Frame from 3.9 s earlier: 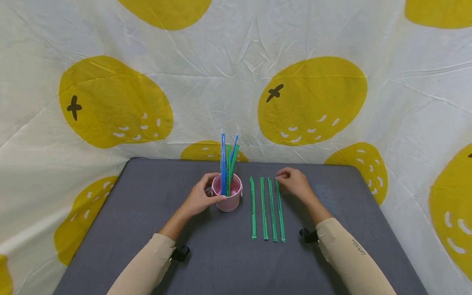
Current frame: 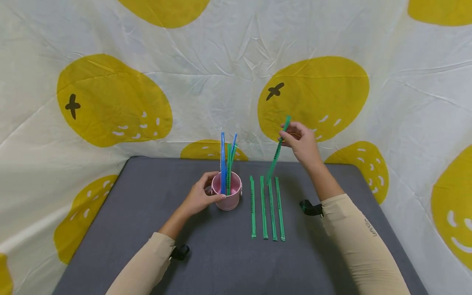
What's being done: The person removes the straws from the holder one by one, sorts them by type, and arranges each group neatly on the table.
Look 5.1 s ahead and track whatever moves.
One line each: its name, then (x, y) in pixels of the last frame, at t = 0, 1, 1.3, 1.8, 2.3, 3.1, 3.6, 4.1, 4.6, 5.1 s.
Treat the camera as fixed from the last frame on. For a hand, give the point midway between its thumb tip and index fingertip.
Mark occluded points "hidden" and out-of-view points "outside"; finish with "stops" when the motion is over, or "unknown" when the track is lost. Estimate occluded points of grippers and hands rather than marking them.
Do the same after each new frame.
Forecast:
green wrapped straw: (277, 151) (294, 175) (293, 188) (292, 199) (288, 202) (287, 205) stops
right hand: (285, 129) (299, 153) (299, 164) (296, 176) (292, 181) (291, 185) (292, 186) (285, 176) (264, 165) (243, 158)

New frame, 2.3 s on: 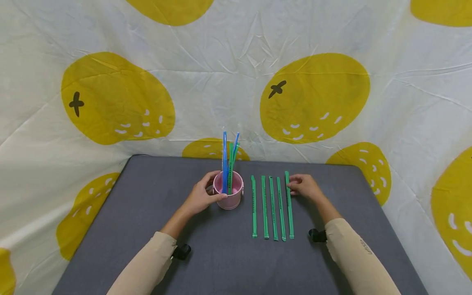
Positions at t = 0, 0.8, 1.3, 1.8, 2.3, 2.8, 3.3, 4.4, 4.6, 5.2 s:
green wrapped straw: (232, 170) (232, 170) (232, 170) (232, 170) (232, 170) (232, 170) (232, 170) (234, 169) (236, 168) (243, 160)
right hand: (293, 183) (292, 187) (293, 188) (286, 178) (266, 167) (245, 159) (236, 159) (239, 158) (240, 156) (247, 144)

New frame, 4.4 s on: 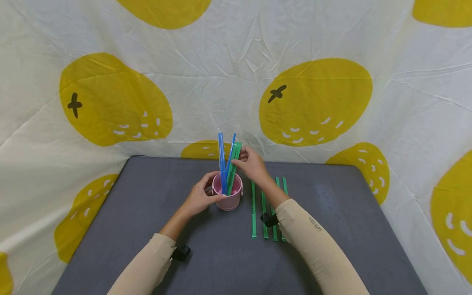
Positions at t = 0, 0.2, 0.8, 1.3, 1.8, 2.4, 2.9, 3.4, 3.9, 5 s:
green wrapped straw: (234, 170) (235, 168) (243, 160) (253, 148) (273, 147) (291, 168) (299, 188) (297, 202) (296, 207) (296, 209)
right hand: (238, 158) (239, 156) (247, 145) (260, 128) (281, 127) (297, 149) (305, 168) (301, 181) (298, 188) (299, 191)

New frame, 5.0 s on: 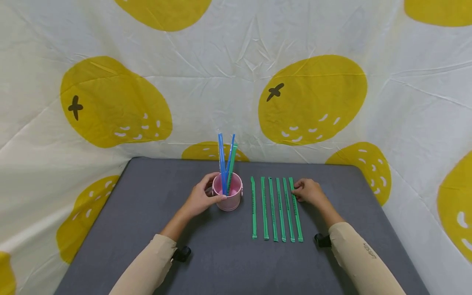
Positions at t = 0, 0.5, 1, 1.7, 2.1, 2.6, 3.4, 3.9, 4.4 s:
green wrapped straw: (231, 171) (231, 171) (231, 171) (231, 171) (230, 171) (231, 169) (242, 150) (253, 141) (275, 151)
right hand: (299, 191) (295, 177) (269, 168) (241, 157) (237, 154) (238, 152) (249, 128) (263, 118) (286, 126)

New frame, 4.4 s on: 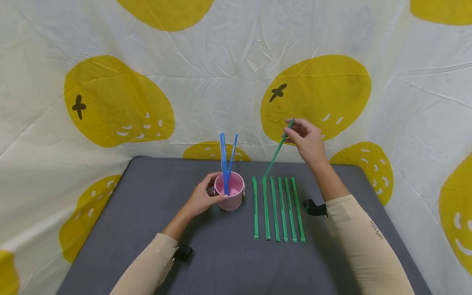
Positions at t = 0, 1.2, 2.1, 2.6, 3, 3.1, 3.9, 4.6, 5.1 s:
green wrapped straw: (278, 151) (306, 183) (307, 206) (305, 208) stops
right hand: (289, 125) (311, 156) (308, 181) (306, 184) (306, 185) (306, 185) (307, 185) (283, 166) (252, 151)

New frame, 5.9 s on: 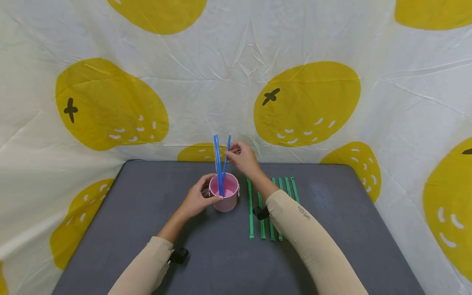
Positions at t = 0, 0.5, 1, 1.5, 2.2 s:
blue wrapped straw: (225, 166) (231, 159) (244, 145) (269, 140) (297, 163)
right hand: (231, 151) (235, 141) (252, 124) (278, 122) (304, 144)

